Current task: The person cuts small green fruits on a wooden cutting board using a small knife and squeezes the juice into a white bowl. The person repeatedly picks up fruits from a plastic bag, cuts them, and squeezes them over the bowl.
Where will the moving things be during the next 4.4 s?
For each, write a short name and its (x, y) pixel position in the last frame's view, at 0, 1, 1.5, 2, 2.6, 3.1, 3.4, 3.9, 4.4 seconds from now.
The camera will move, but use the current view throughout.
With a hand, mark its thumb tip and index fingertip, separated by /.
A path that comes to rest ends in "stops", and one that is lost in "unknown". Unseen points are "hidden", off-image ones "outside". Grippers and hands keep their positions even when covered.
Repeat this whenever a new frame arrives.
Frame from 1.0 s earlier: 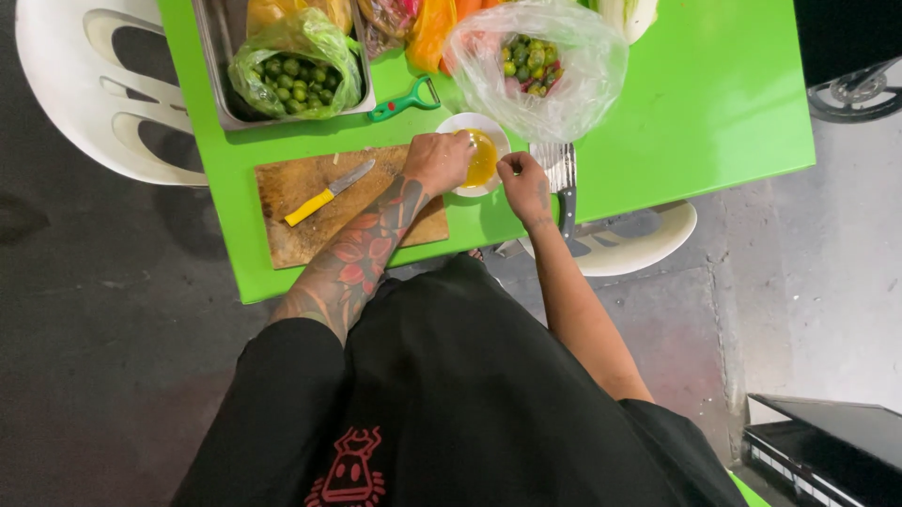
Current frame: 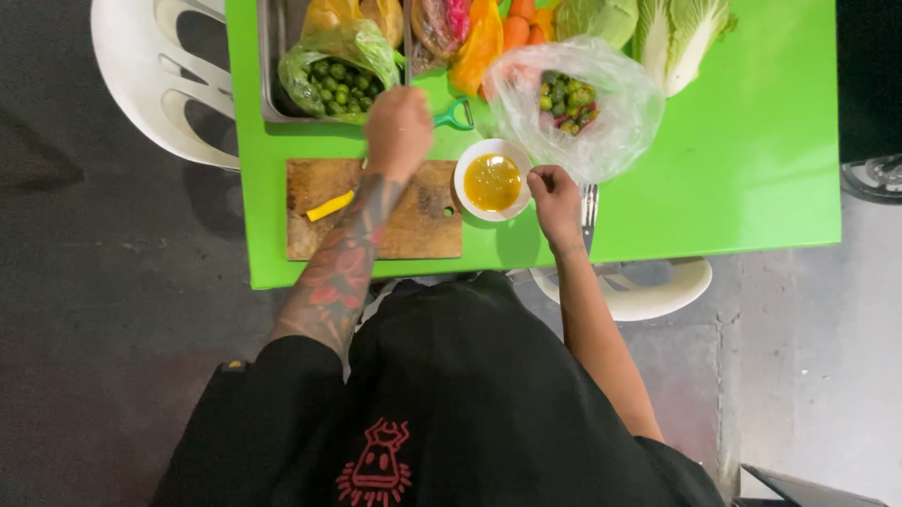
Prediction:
small yellow-handled knife: (347, 199) (347, 199) (350, 197) (353, 195) (456, 95) (466, 111) (483, 154) (472, 156) (426, 161)
small green citrus fruit: hidden hidden (390, 120) (462, 125) (490, 136) (506, 140) (498, 137) (493, 140) (472, 133)
left hand: (413, 102)/(421, 109) (354, 88)/(342, 71) (395, 131)/(391, 108) (345, 211)/(333, 202) (473, 137)/(474, 117) (464, 134)/(466, 136) (477, 172)/(452, 167) (469, 174)/(447, 165) (426, 180)/(410, 172)
right hand: (532, 176)/(531, 175) (410, 145)/(411, 143) (392, 124)/(395, 108) (468, 137)/(466, 110) (487, 153)/(495, 127) (508, 157)/(513, 128) (500, 156)/(508, 128) (496, 157)/(501, 137) (475, 150)/(483, 128)

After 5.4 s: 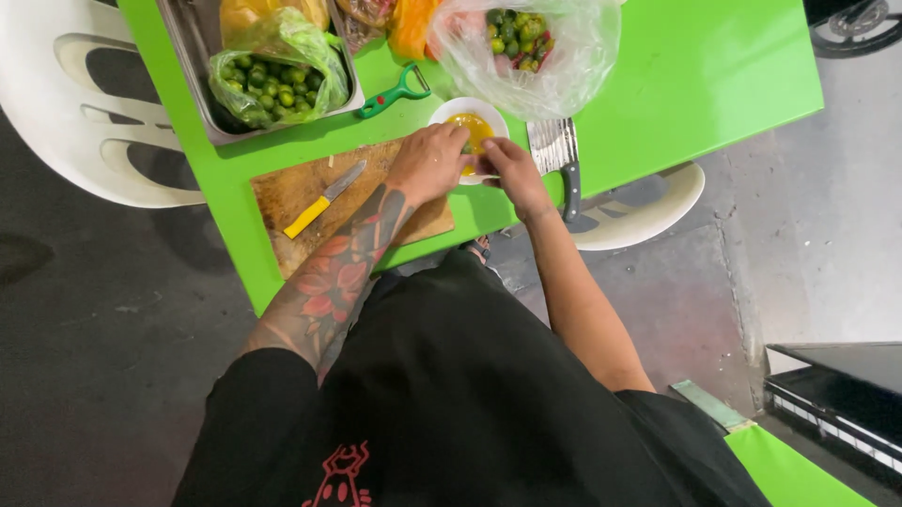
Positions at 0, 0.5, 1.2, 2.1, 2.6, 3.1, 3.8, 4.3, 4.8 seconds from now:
left hand: (471, 158)/(467, 140) (467, 140)/(458, 133) (478, 133)/(461, 138) (463, 142)/(461, 135) (478, 141)/(462, 143) (461, 137)/(460, 134) (477, 138)/(465, 138) (513, 65)/(495, 46) (372, 179)/(362, 174)
right hand: (485, 142)/(481, 141) (501, 151)/(501, 150) (499, 152)/(499, 153) (498, 151)/(498, 150) (500, 152)/(500, 152) (498, 152)/(498, 152) (572, 170)/(581, 151) (573, 155)/(590, 136) (522, 165)/(527, 151)

